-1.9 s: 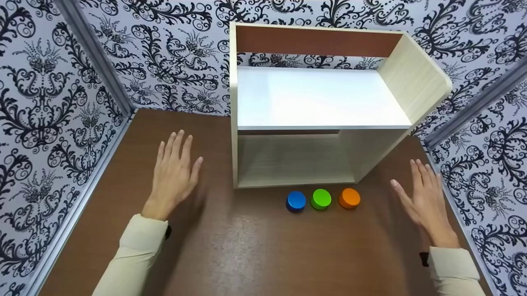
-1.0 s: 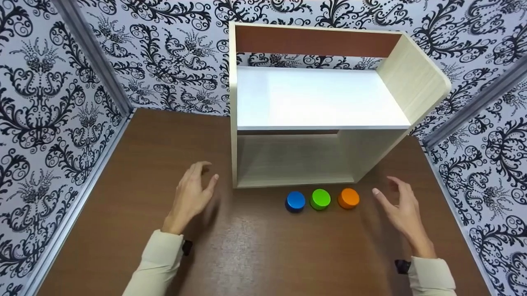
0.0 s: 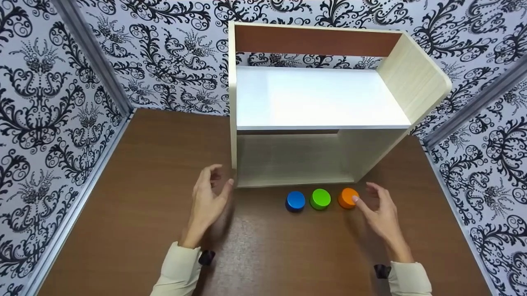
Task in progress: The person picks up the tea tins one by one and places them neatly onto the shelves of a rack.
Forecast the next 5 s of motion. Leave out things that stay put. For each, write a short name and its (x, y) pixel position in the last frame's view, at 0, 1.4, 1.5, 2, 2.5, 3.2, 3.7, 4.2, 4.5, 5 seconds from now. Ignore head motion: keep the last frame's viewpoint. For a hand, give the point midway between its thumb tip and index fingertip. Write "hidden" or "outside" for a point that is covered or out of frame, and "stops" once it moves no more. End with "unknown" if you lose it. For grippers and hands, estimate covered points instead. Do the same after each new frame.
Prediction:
left hand: (229, 176) (230, 108) (229, 105) (232, 93) (236, 90) stops
right hand: (362, 194) (343, 203) (341, 204) (331, 209) (328, 214) (343, 205) (351, 200) (359, 198) (359, 200) (355, 200)

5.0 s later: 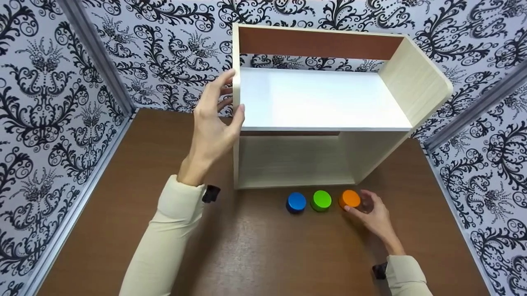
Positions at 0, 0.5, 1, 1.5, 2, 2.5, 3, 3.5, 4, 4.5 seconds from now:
orange tea tin: (349, 200) (349, 200) (349, 200) (349, 200) (351, 200) (354, 200) (356, 196) (360, 189) (361, 185) (360, 183)
right hand: (355, 202) (353, 202) (350, 202) (349, 202) (350, 202) (354, 201) (354, 197) (358, 191) (358, 186) (355, 185)

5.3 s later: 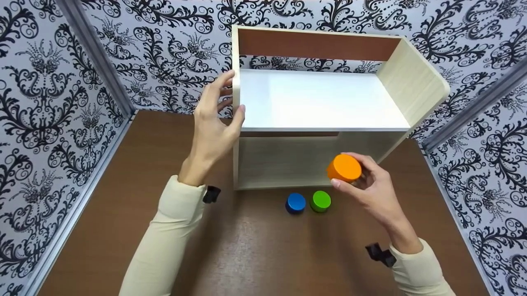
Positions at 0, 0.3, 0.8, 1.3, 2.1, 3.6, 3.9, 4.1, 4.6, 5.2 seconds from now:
orange tea tin: (344, 169) (342, 165) (337, 160) (324, 150) (310, 136) (289, 105) (284, 104) (283, 104) (281, 104) (279, 106)
right hand: (341, 172) (339, 168) (334, 164) (320, 154) (305, 139) (284, 108) (278, 106) (277, 106) (275, 105) (274, 110)

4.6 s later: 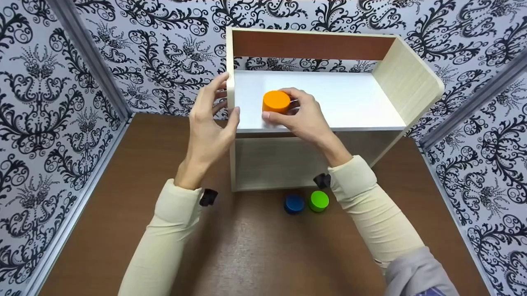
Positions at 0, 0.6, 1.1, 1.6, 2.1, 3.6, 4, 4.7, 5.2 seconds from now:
right hand: (271, 106) (270, 111) (269, 111) (272, 108) (281, 108) (316, 148) (321, 158) (323, 172) (324, 179)

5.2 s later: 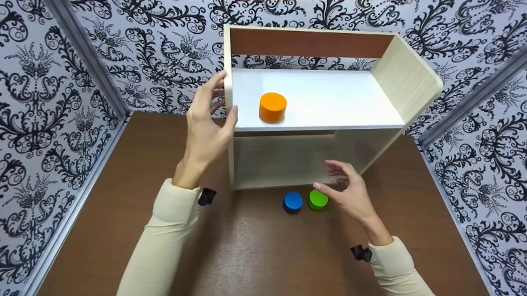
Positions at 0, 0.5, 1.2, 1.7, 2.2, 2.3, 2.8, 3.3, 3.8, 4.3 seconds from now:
right hand: (323, 177) (324, 182) (325, 188) (322, 195) (320, 199) (320, 199) (318, 200) stops

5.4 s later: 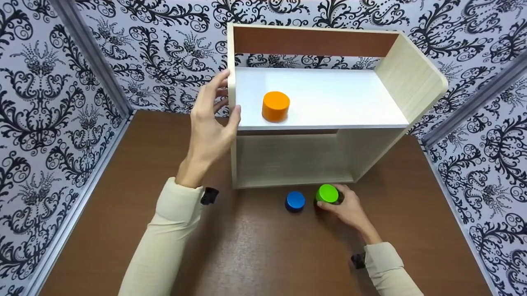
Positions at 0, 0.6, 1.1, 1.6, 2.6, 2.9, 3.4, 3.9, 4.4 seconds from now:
green tea tin: (327, 195) (328, 193) (328, 190) (328, 188) (332, 179) (334, 174) (333, 168) (334, 161) (335, 153)
right hand: (324, 197) (325, 195) (326, 193) (324, 191) (328, 182) (329, 178) (328, 172) (330, 165) (329, 157)

